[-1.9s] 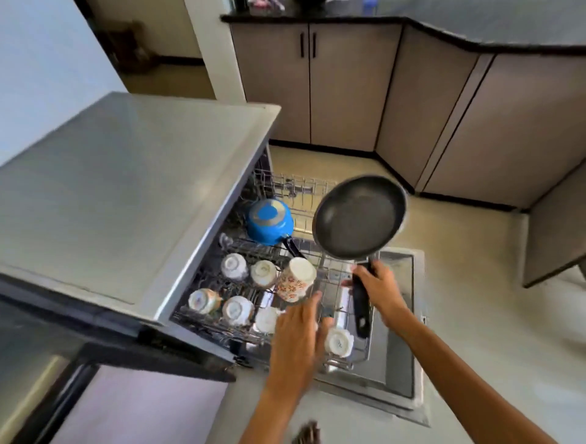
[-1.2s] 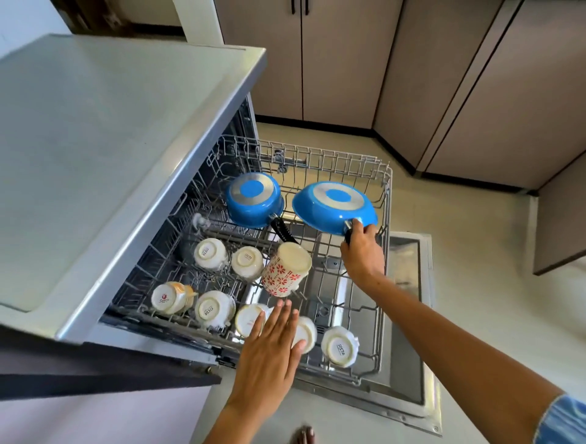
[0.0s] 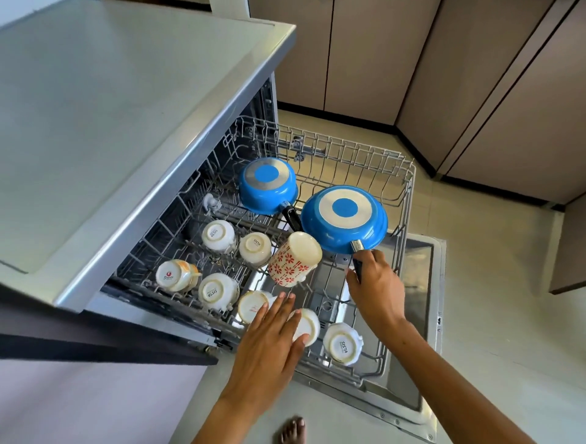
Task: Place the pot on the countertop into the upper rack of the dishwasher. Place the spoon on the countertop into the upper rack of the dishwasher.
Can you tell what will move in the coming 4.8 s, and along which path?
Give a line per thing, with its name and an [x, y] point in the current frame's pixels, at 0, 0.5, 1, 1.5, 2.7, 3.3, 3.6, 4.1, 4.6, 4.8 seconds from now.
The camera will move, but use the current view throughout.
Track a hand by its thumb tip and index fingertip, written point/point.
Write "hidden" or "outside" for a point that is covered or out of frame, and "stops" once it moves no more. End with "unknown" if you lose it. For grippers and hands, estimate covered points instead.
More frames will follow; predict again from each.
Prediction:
long steel ladle: hidden hidden hidden hidden hidden outside [332, 224] [358, 177] [339, 141] [330, 140]
right hand: [351, 268]/[357, 257] outside unknown

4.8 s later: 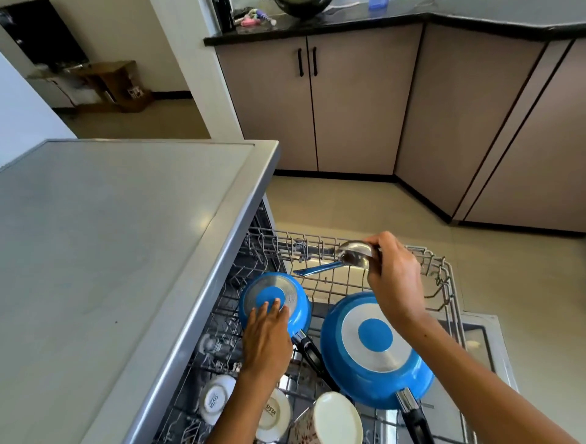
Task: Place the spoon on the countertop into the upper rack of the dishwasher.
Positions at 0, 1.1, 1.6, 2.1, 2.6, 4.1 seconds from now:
long steel ladle: [341, 262] [313, 266] [306, 267] [306, 256] [309, 278] hidden
left hand: [283, 319]/[285, 291] [284, 333]/[287, 303] [285, 336]/[285, 304] [286, 327]/[287, 294] [284, 327]/[284, 291] unknown
right hand: [371, 255]/[368, 246] [323, 249]/[319, 240] [314, 255]/[314, 253] [313, 235]/[311, 232] [323, 280]/[320, 274] unknown

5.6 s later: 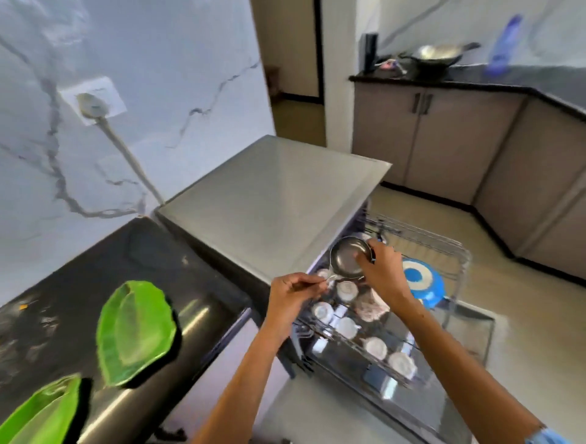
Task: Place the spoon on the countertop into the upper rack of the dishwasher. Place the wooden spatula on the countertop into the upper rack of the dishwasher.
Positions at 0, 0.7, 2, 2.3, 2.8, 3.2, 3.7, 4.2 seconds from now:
short steel serving spoon: [347, 261] [429, 246] [395, 252] stops
left hand: [326, 289]/[323, 282] [384, 261]/[380, 250] [376, 251]/[373, 245] [382, 250]/[384, 247] [229, 315]/[227, 304] outside outside outside
right hand: [358, 256]/[360, 257] [444, 243]/[444, 238] [404, 254]/[399, 244] [400, 251]/[396, 249] [276, 287]/[270, 279] [74, 369]/[58, 359] outside outside

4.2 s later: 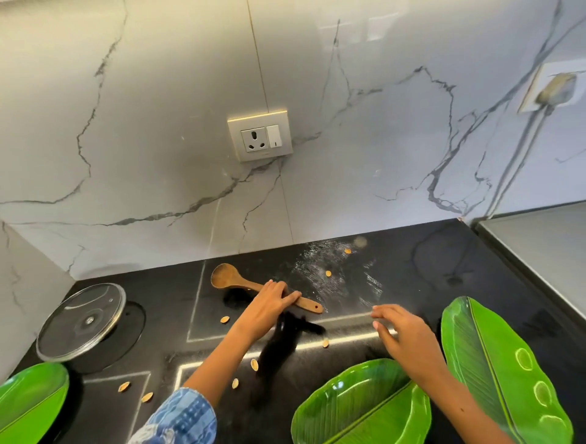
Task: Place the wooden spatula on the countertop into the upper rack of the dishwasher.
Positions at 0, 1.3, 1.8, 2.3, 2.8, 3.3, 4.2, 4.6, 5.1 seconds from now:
wooden spatula: [258, 287] outside outside outside outside outside outside outside outside
left hand: [273, 315]/[296, 295] outside outside outside outside outside outside outside outside
right hand: [376, 325]/[371, 319] outside unknown

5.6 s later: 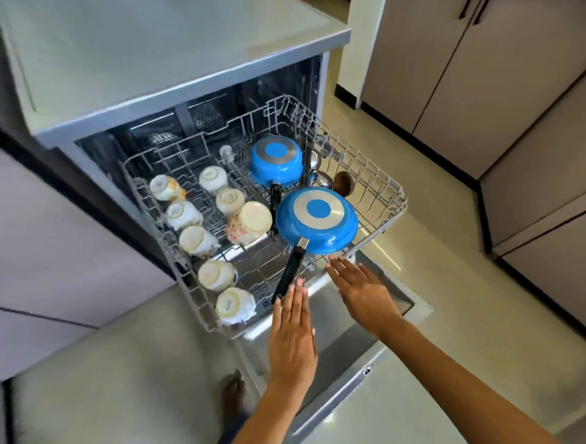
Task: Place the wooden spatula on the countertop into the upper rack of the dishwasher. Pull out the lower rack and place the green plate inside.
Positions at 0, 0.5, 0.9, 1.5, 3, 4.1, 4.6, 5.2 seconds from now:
upper dishwasher rack: [266, 211] [265, 213] [248, 191] [221, 158] [202, 142] [202, 154] stops
lower dishwasher rack: hidden hidden hidden hidden [221, 181] [235, 198] [244, 214] [261, 237]
left hand: [312, 341]/[300, 293] [298, 318]/[294, 284] [273, 290]/[269, 254] [233, 232]/[226, 197] [206, 192]/[199, 157] [221, 241]/[212, 224] [241, 272]/[230, 253] [266, 309]/[253, 288]
right hand: [347, 305]/[330, 269] [329, 308]/[325, 262] [304, 280]/[301, 236] [265, 212]/[254, 179] [238, 177]/[227, 143] [240, 214]/[231, 202] [260, 242]/[252, 228] [288, 276]/[277, 260]

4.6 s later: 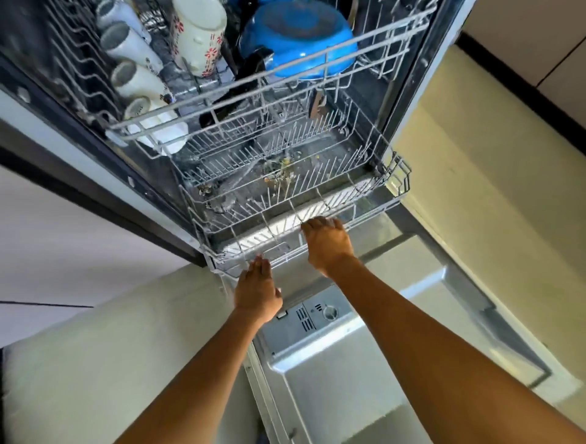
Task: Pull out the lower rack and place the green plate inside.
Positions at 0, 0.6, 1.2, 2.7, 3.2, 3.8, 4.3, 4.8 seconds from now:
lower dishwasher rack: [288, 188] [312, 227] [323, 235] [290, 175] stops
left hand: [278, 281]/[264, 249] [317, 359]/[297, 318] [331, 386]/[308, 341] unknown
right hand: [314, 241]/[303, 216] [362, 316]/[344, 282] [375, 344]/[357, 303] unknown

